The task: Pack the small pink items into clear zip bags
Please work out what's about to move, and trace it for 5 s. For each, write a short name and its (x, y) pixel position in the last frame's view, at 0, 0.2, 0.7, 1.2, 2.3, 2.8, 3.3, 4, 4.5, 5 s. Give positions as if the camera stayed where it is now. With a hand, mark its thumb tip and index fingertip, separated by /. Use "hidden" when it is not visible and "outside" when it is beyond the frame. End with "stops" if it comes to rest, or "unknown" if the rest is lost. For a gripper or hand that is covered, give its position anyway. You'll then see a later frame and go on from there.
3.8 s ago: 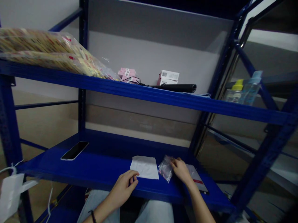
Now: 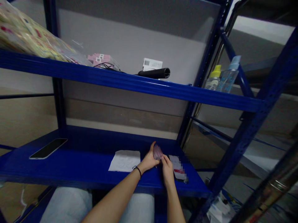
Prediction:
stack of clear zip bags with pink items: (157, 152) (156, 152) (157, 152) (155, 151) (151, 150) (153, 150) (155, 152) (155, 159) stops
left hand: (161, 163)/(155, 142) (161, 161)/(153, 140) (161, 160)/(154, 140) (161, 158)/(152, 140) (155, 153)/(149, 136) (158, 148)/(149, 135) (160, 160)/(153, 140) (156, 161)/(163, 152) (156, 164)/(156, 153) (156, 156)/(158, 156)
right hand: (161, 157)/(159, 155) (162, 156)/(159, 153) (161, 157)/(159, 153) (162, 156)/(162, 152) (158, 159)/(158, 151) (158, 160)/(156, 155) (154, 166)/(155, 157) (166, 161)/(166, 158) (165, 159)/(164, 157) (164, 158)/(164, 157)

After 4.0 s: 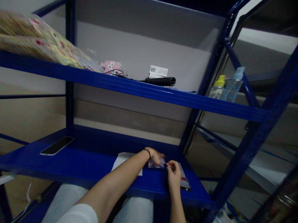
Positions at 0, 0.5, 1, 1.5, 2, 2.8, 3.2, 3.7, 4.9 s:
small clear zip bag: hidden hidden hidden (141, 158) (111, 186) (105, 201) (103, 201) (101, 203) (106, 217)
left hand: (158, 165)/(165, 157) (158, 168)/(158, 157) (158, 160)/(160, 160) (136, 165)/(142, 164) (107, 190)/(109, 196) (106, 199)/(107, 204) (107, 207)/(105, 212) (105, 207)/(107, 215) (102, 217)/(105, 215)
right hand: (168, 166)/(168, 163) (167, 164)/(166, 162) (166, 163)/(165, 161) (147, 156)/(144, 163) (110, 186)/(109, 196) (104, 203)/(101, 211) (104, 205)/(103, 209) (104, 205)/(103, 209) (109, 218)/(106, 212)

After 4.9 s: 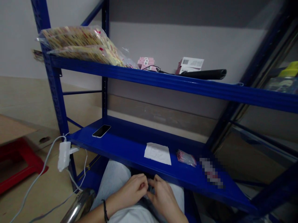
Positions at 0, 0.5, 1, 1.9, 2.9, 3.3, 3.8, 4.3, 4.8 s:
small clear zip bag: (149, 190) (144, 179) (158, 155) hidden (140, 137) stops
small clear zip bag: hidden hidden hidden hidden hidden (192, 149) (160, 155) (148, 162) (148, 162)
left hand: (146, 188)/(148, 188) (147, 191)/(150, 174) (156, 159)/(159, 156) (147, 142)/(146, 136) (190, 161)/(189, 155) (188, 148)/(189, 152) (157, 149)/(159, 149) (149, 160)/(149, 161) (149, 162)/(150, 166)
right hand: (151, 191)/(147, 186) (148, 182)/(147, 181) (159, 150)/(154, 151) (155, 143)/(155, 144) (213, 180)/(211, 190) (213, 176)/(210, 174) (165, 156)/(165, 161) (148, 161)/(148, 166) (149, 162)/(148, 166)

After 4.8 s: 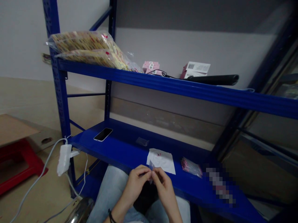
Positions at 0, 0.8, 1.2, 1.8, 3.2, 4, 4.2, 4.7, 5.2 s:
stack of clear zip bags with pink items: (192, 168) (192, 168) (192, 168) (192, 168) (192, 168) (192, 168) (199, 169) (195, 168) (196, 169)
small clear zip bag: (151, 171) (154, 176) (152, 186) (170, 164) (141, 141) stops
left hand: (152, 172)/(154, 177) (151, 176)/(153, 180) (156, 206)/(160, 179) (166, 170)/(168, 166) (153, 159)/(155, 153) (191, 173)/(191, 165) (206, 180)/(200, 166) (201, 176)/(199, 162) (202, 176)/(200, 164)
right hand: (152, 172)/(151, 176) (155, 180)/(152, 182) (154, 191)/(151, 187) unknown

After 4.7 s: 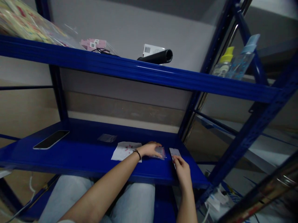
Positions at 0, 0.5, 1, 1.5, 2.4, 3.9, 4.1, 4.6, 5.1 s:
small clear zip bag: hidden hidden (154, 148) (112, 157) (100, 162) (113, 167) (105, 158) (102, 160) (102, 135)
left hand: (162, 158)/(163, 146) (163, 158)/(163, 148) (151, 144)/(154, 145) (107, 156)/(111, 155) (100, 167)/(104, 173) (105, 168)/(103, 179) (97, 163)/(109, 164) (91, 151)/(98, 145) (97, 130)/(99, 129)
right hand: (174, 156)/(172, 157) (167, 155)/(164, 154) (161, 150)/(159, 147) (112, 158)/(113, 163) (99, 170)/(101, 171) (113, 172)/(114, 165) (107, 162)/(110, 154) (114, 158)/(113, 156) (132, 130)/(128, 129)

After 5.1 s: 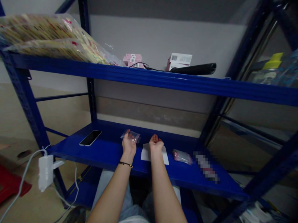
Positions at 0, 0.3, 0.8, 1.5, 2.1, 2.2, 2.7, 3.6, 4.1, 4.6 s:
small clear zip bag: hidden hidden hidden hidden (186, 153) (185, 148) (154, 155) (140, 168) (144, 163) hidden
left hand: (128, 132)/(129, 130) (130, 133)/(127, 129) (129, 137)/(131, 132) (178, 157)/(178, 151) (187, 151)/(188, 153) (185, 147)/(188, 149) (152, 151)/(155, 149) (143, 172)/(142, 172) (144, 167)/(145, 173) (145, 169)/(146, 176)
right hand: (157, 132)/(154, 132) (155, 136)/(154, 140) (153, 145)/(152, 144) (183, 167)/(181, 162) (197, 177)/(195, 177) (203, 174)/(201, 172) (159, 157)/(160, 163) (140, 168)/(140, 171) (145, 166)/(145, 164) (147, 167)/(145, 171)

